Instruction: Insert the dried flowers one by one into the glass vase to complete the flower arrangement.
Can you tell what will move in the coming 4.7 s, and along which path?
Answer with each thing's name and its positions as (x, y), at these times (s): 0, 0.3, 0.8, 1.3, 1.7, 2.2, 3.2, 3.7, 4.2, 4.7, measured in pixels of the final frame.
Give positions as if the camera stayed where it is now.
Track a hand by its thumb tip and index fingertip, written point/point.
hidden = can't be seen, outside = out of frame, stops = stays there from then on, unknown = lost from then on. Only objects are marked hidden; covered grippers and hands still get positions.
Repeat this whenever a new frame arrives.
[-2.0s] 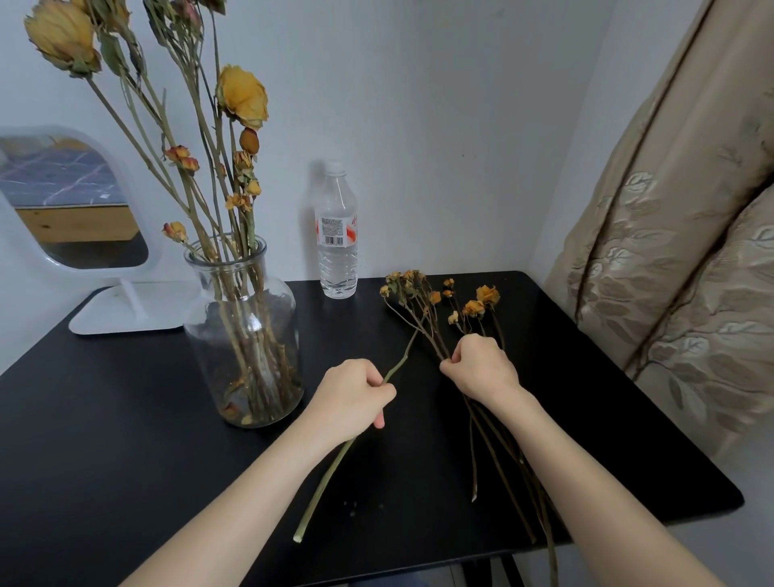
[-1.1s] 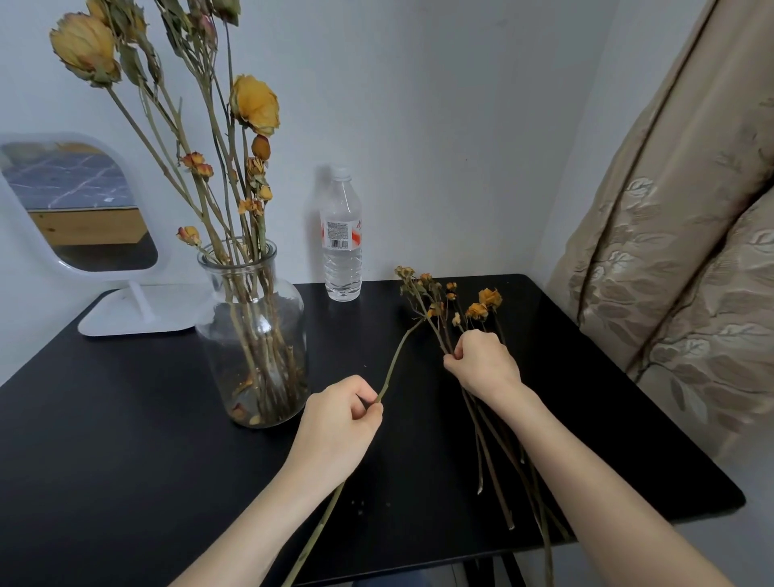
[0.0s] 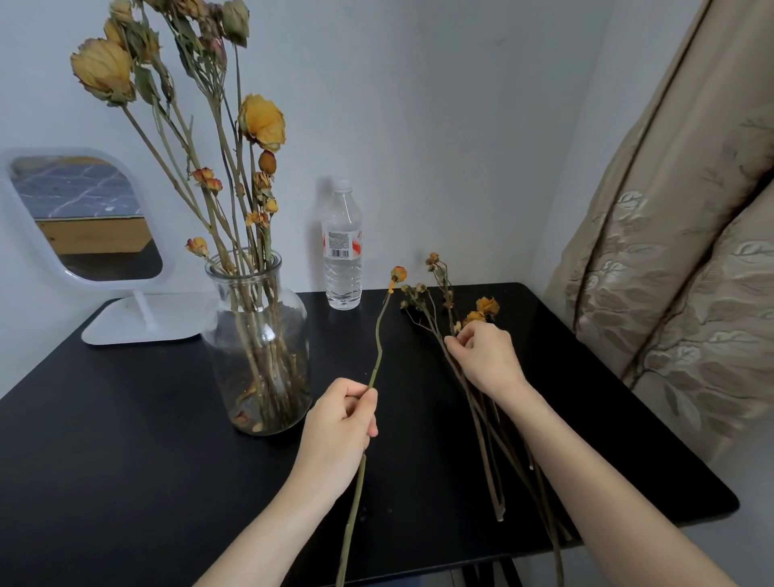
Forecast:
dried orange rose on thick green stem: (368, 411) (366, 382) (272, 268) (141, 102) outside (169, 32) (250, 209) (246, 194) stops
branched brown stem with small rosebuds: (466, 381) (463, 345) (421, 259) (361, 99) (357, 74) (332, 93) (316, 134) (337, 64) outside outside
left hand: (372, 389)/(379, 399) (371, 364)/(380, 375) (271, 234)/(292, 250) (140, 107)/(163, 112) (126, 26)/(148, 34) (211, 153)/(226, 163) (260, 226)/(257, 229) (263, 273)/(217, 238) (287, 293)/(249, 256) (285, 295)/(249, 261)
right hand: (446, 335)/(452, 342) (440, 289)/(442, 303) (402, 191)/(392, 218) (358, 52)/(339, 85) (352, 30)/(331, 67) (327, 54)/(307, 86) (309, 100)/(292, 132) (328, 55)/(302, 86) (328, 32)/(304, 65) (339, 25)/(312, 55)

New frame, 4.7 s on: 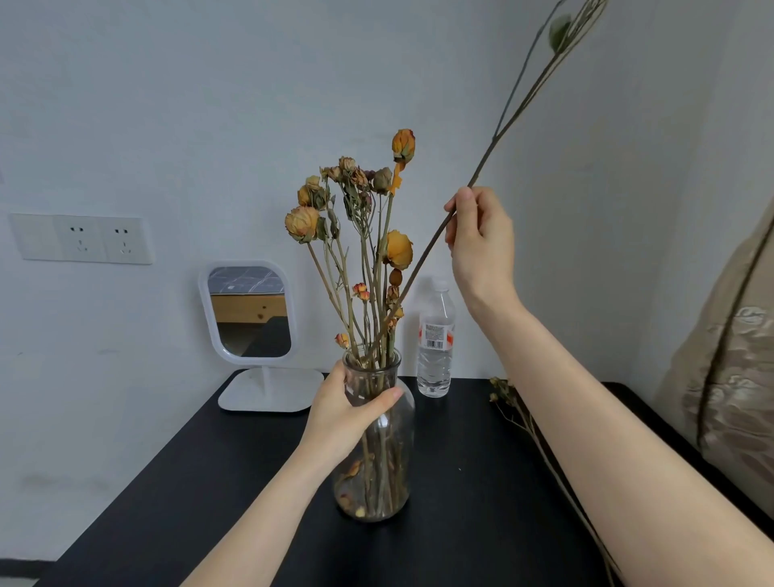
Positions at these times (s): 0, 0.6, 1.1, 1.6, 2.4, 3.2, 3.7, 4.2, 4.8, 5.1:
branched brown stem with small rosebuds: (484, 163) (438, 208) (379, 274) (364, 298) stops
leafy branched stem with pale rosebuds: (556, 476) (556, 476) (556, 476) (556, 476) (556, 476) (586, 519) (570, 501) (554, 487) (540, 506) (537, 509)
left hand: (401, 386)/(371, 353) (402, 385)/(370, 352) (404, 388)/(379, 355) (403, 387)/(373, 353) (385, 470)/(356, 455) (577, 492)/(569, 513) (560, 474)/(563, 491) (547, 454)/(549, 469) (538, 466)/(539, 482) (536, 473)/(538, 487)
right hand: (469, 188)/(446, 208) (423, 234)/(412, 256) (374, 300)/(380, 323) (367, 304)/(379, 317) (461, 369)/(463, 380) (623, 502)/(640, 507) (625, 513)/(632, 514) (629, 507)/(633, 511) (613, 501)/(618, 502) (585, 485)/(602, 500)

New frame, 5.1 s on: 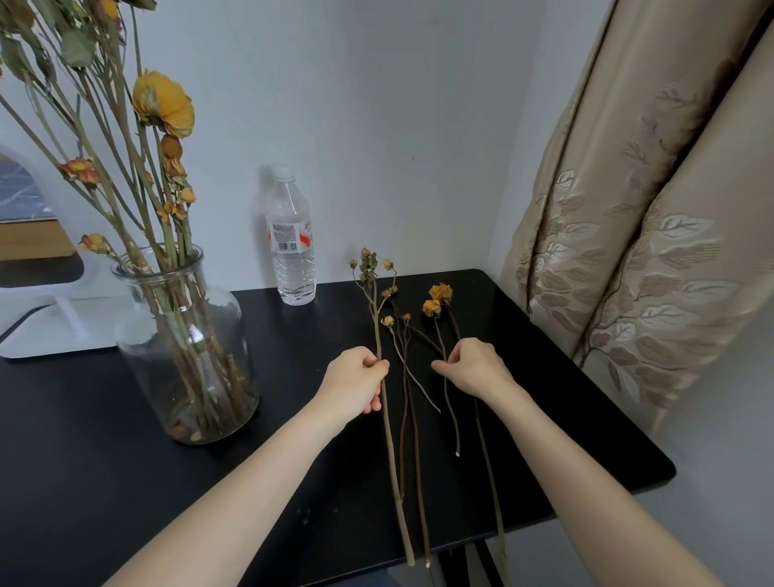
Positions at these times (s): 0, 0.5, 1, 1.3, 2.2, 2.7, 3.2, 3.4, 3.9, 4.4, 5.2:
leafy branched stem with pale rosebuds: (383, 391) (375, 380) (302, 326) (144, 196) outside (130, 143) (135, 192) (136, 194) (80, 181) stops
short-stemmed dried yellow rose: (445, 375) (456, 348) (382, 294) (302, 242) (207, 118) (191, 118) (182, 121) (184, 125) (192, 100) (174, 88) (161, 221)
left hand: (385, 358)/(387, 371) (379, 349)/(381, 365) (305, 297)/(315, 318) (153, 186)/(179, 218) outside/(31, 58) (139, 194)/(150, 210) (138, 188)/(142, 196) (136, 190)/(141, 189) (174, 278)/(92, 240) (218, 280)/(158, 256) (207, 290)/(174, 271)
right hand: (434, 361)/(446, 370) (451, 340)/(454, 344) (376, 267)/(369, 279) (305, 209)/(294, 229) (219, 96)/(208, 121) (202, 99)/(192, 121) (193, 103)/(184, 125) (195, 108)/(186, 129) (204, 88)/(191, 108) (183, 108)/(172, 123) (133, 205)/(165, 227)

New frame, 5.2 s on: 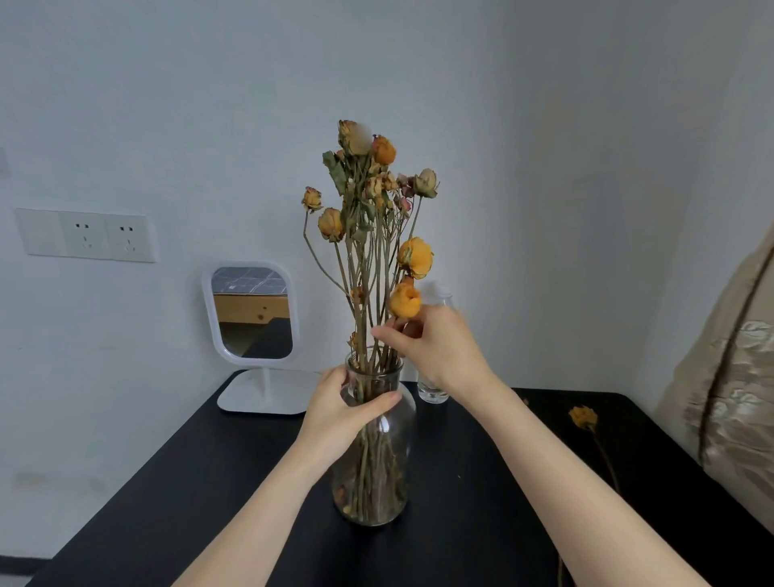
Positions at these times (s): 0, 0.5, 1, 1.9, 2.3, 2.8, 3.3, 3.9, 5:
short-stemmed dried yellow rose: (393, 339) (387, 358) (388, 362) (381, 369) stops
thin brown stem with reddish rosebud: hidden hidden hidden (558, 552) (558, 552) (558, 552) (559, 548) (507, 525) (370, 386)
short thin stem with small pale bud: (555, 499) (555, 499) (555, 499) (555, 499) (555, 499) (555, 499) (555, 499) (553, 494) (501, 393)
left hand: (402, 391)/(379, 372) (399, 389)/(368, 359) (392, 386)/(376, 360) (426, 492)/(421, 478) (544, 526)/(545, 529) (557, 509)/(535, 508) (555, 494)/(547, 512) (507, 472)/(511, 493) (362, 355)/(381, 374)
right hand: (373, 324)/(388, 340) (371, 347)/(379, 352) (371, 351)/(376, 350) (484, 399)/(483, 396) (595, 484)/(591, 481) (577, 500)/(583, 489) (585, 495)/(594, 483) (540, 493)/(554, 501) (492, 401)/(493, 413)

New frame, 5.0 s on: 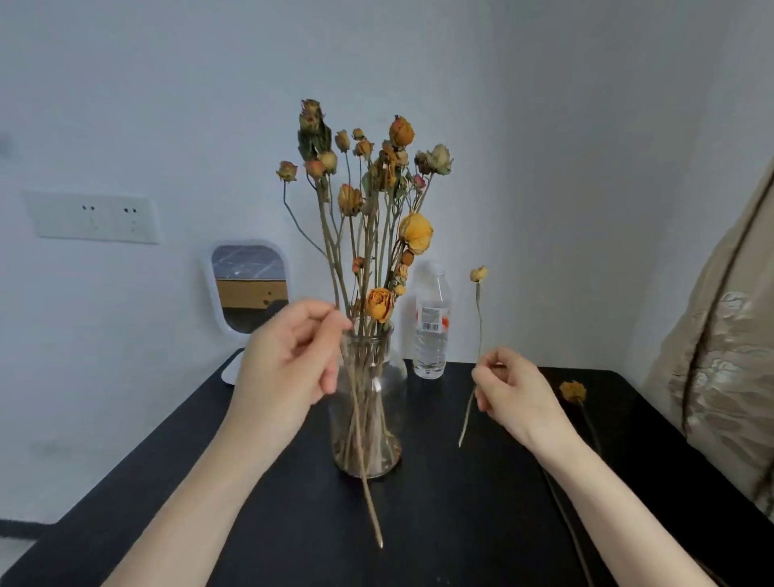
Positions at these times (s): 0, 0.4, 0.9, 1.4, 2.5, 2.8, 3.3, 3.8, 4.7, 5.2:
thin brown stem with reddish rosebud: (345, 339) (198, 189) (282, 211) (349, 264) (360, 282) (360, 282) (360, 282) (360, 282) hidden hidden
short thin stem with small pale bud: (479, 357) (451, 326) (438, 300) (431, 293) (399, 269) (388, 281) (372, 323) (366, 318) hidden hidden
left hand: (340, 314)/(357, 332) (224, 206)/(239, 214) (284, 216)/(296, 222) (347, 256)/(354, 259) (397, 352)/(366, 326) (390, 351)/(370, 331) (387, 353)/(370, 330) (388, 353)/(369, 329) (369, 387)/(331, 368) (551, 485)/(541, 487)
right hand: (473, 367)/(473, 378) (444, 331)/(439, 344) (432, 301)/(428, 316) (424, 298)/(419, 309) (399, 278)/(392, 283) (390, 289)/(384, 291) (368, 321)/(368, 327) (367, 312)/(366, 317) (467, 398)/(469, 403) (616, 452)/(625, 450)

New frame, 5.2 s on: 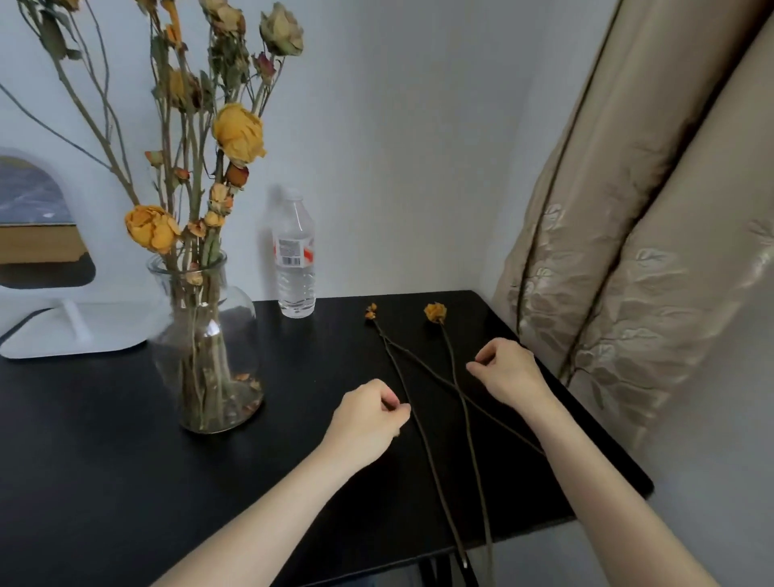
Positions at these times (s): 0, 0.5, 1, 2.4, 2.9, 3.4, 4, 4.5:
long dark stem with ragged orange flower: (421, 430) (423, 428) (411, 427) (96, 74) outside outside (152, 122) (162, 193)
long crooked stem with small orange bud: (484, 411) (484, 411) (480, 405) (358, 268) (304, 121) (303, 61) (284, 96) (290, 105)
left hand: (409, 401)/(401, 404) (420, 390)/(407, 405) (406, 384)/(400, 400) (181, 207)/(197, 222) outside (35, 31)/(52, 47) (181, 187)/(180, 195) (175, 157)/(163, 139)
right hand: (466, 361)/(474, 358) (447, 379)/(463, 382) (451, 386)/(460, 384) (356, 210)/(347, 238) (309, 105)/(286, 133) (305, 65)/(280, 89) (288, 91)/(268, 116) (292, 105)/(272, 126)

